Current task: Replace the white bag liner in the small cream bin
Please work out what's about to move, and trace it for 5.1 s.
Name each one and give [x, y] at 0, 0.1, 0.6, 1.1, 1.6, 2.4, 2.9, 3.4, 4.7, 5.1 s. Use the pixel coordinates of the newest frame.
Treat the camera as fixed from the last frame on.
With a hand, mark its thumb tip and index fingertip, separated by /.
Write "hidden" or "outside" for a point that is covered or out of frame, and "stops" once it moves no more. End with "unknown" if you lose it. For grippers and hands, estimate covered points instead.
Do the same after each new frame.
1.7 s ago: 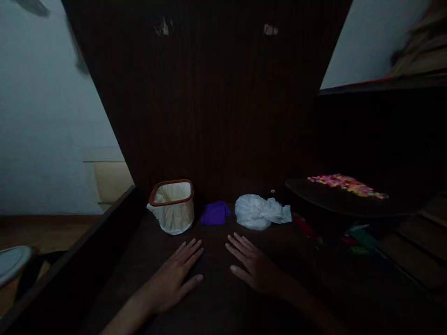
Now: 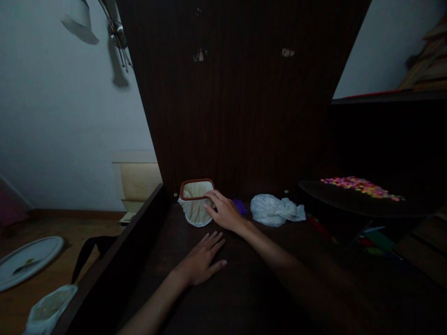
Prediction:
small cream bin: [197, 202] [197, 203] [205, 204] [236, 233] [234, 249] [232, 250] stops
brown bin rim ring: [196, 189] [197, 189] [205, 191] [237, 216] [237, 237] stops
thin white bag liner: [196, 207] [196, 208] [204, 210] [236, 243] [236, 260] [234, 263] stops
left hand: [227, 265]/[228, 242] [227, 264]/[228, 242] [212, 239]/[218, 233] [220, 249]/[206, 219] [236, 286]/[222, 229] [232, 282]/[222, 232] [232, 283]/[217, 223] stops
right hand: [205, 206]/[202, 197] [204, 203]/[200, 197] [217, 199]/[213, 202] [260, 230]/[255, 233] [259, 254]/[254, 260] [242, 264]/[234, 216] [242, 278]/[227, 216] [242, 273]/[233, 219] stops

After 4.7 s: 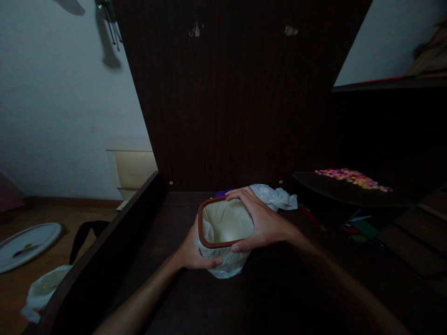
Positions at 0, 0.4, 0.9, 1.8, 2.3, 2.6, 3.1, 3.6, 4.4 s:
brown bin rim ring: [227, 221] [227, 221] [227, 221] [227, 219] [230, 207] [267, 205] [288, 242] [279, 237] [279, 237]
left hand: [222, 263]/[211, 209] [223, 264]/[211, 208] [222, 264]/[210, 209] [222, 263]/[211, 208] [221, 265]/[213, 210] [220, 265]/[210, 212] [203, 271]/[208, 209] [188, 229]/[182, 220] [198, 246]/[197, 240]
right hand: [232, 253]/[226, 203] [232, 253]/[226, 202] [232, 253]/[226, 201] [231, 251]/[228, 199] [235, 238]/[232, 190] [270, 228]/[265, 189] [286, 263]/[278, 226] [282, 260]/[272, 221] [257, 235]/[259, 242]

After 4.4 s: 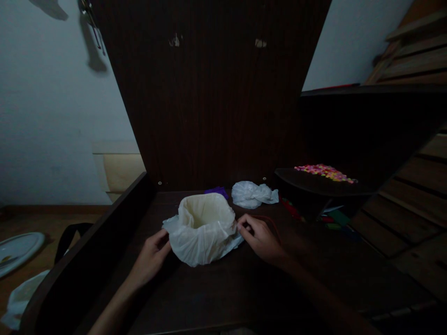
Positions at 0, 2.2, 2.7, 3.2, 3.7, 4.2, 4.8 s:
thin white bag liner: [203, 235] [205, 156] [182, 176] [177, 192] [181, 193] [180, 191] [169, 192]
white plastic bag with handles: [252, 194] [252, 194] [252, 194] [247, 194] [248, 194] [253, 171] [202, 189]
left hand: [181, 237]/[182, 234] [210, 173]/[198, 138] [177, 177]/[183, 171] [183, 196]/[183, 189] [181, 194]/[181, 197] [185, 195]/[175, 187] [175, 195]/[173, 189]
right hand: [237, 225]/[239, 232] [206, 151]/[202, 151] [226, 166]/[220, 162] [254, 189]/[252, 185] [252, 196]/[252, 190] [263, 165]/[260, 163] [221, 175]/[216, 172]

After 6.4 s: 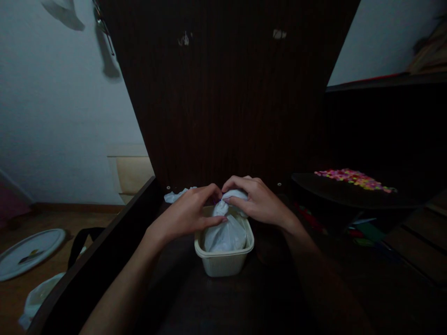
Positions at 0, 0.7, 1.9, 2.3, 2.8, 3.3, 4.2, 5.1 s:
left hand: [225, 219]/[222, 204] [216, 196]/[218, 200] [221, 212]/[218, 202] [221, 187]/[216, 201] [226, 185]/[218, 195] [225, 186]/[216, 195] [222, 189]/[217, 195] [215, 209]/[218, 203]
right hand: [227, 198]/[222, 196] [222, 203]/[224, 204] [227, 205]/[230, 204] [226, 205]/[233, 208] [223, 201]/[225, 203] [230, 210]/[236, 205] [232, 205]/[232, 204] [231, 210]/[237, 209]

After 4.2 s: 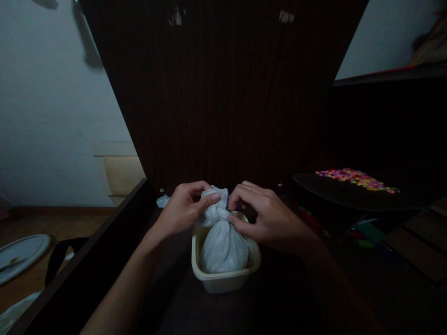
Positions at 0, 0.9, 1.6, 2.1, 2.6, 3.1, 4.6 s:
left hand: [223, 196]/[217, 203] [215, 219]/[217, 212] [213, 204]/[207, 214] [214, 211]/[218, 219] [215, 205]/[213, 213] [218, 209]/[216, 216] [216, 207]/[215, 206]
right hand: [234, 214]/[235, 215] [233, 220]/[241, 221] [226, 229]/[228, 223] [227, 222]/[230, 226] [239, 215]/[241, 215] [224, 223]/[225, 221] [240, 206]/[233, 210]

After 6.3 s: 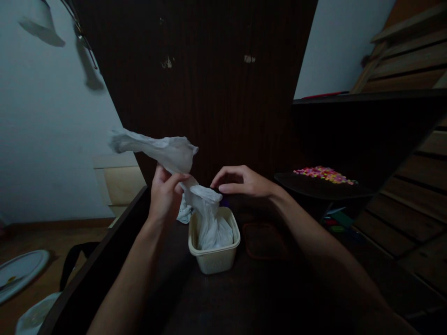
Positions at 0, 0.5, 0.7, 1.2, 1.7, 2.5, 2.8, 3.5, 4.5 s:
white plastic bag with handles: [196, 189] [201, 184] [199, 185] [190, 200] [197, 231] [190, 202] [191, 196] [189, 200] [180, 232]
left hand: [188, 174]/[181, 160] [166, 172]/[159, 164] unknown
right hand: [216, 194]/[211, 188] [225, 173]/[222, 173] [229, 174]/[227, 173] [243, 198]/[239, 199] [231, 228]/[236, 230] [198, 181]/[199, 178] [216, 174]/[217, 170] [253, 186]/[258, 181] [207, 244]/[202, 237]

